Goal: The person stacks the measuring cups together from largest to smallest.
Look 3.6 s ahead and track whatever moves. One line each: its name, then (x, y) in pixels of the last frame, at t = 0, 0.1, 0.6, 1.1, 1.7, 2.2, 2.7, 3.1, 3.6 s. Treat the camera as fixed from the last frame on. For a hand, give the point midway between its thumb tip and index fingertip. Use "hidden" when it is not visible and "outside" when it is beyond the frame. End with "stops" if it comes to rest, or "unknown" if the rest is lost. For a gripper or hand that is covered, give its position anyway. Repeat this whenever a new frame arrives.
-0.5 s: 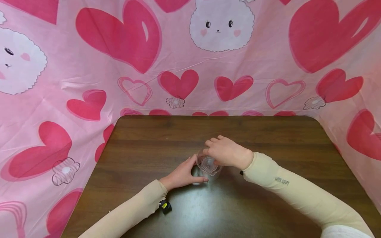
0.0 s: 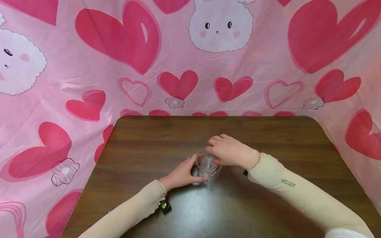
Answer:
right hand: (213, 159) (213, 160) (218, 159) (225, 159) (234, 161) (235, 160) (236, 161) (233, 157) (232, 156)

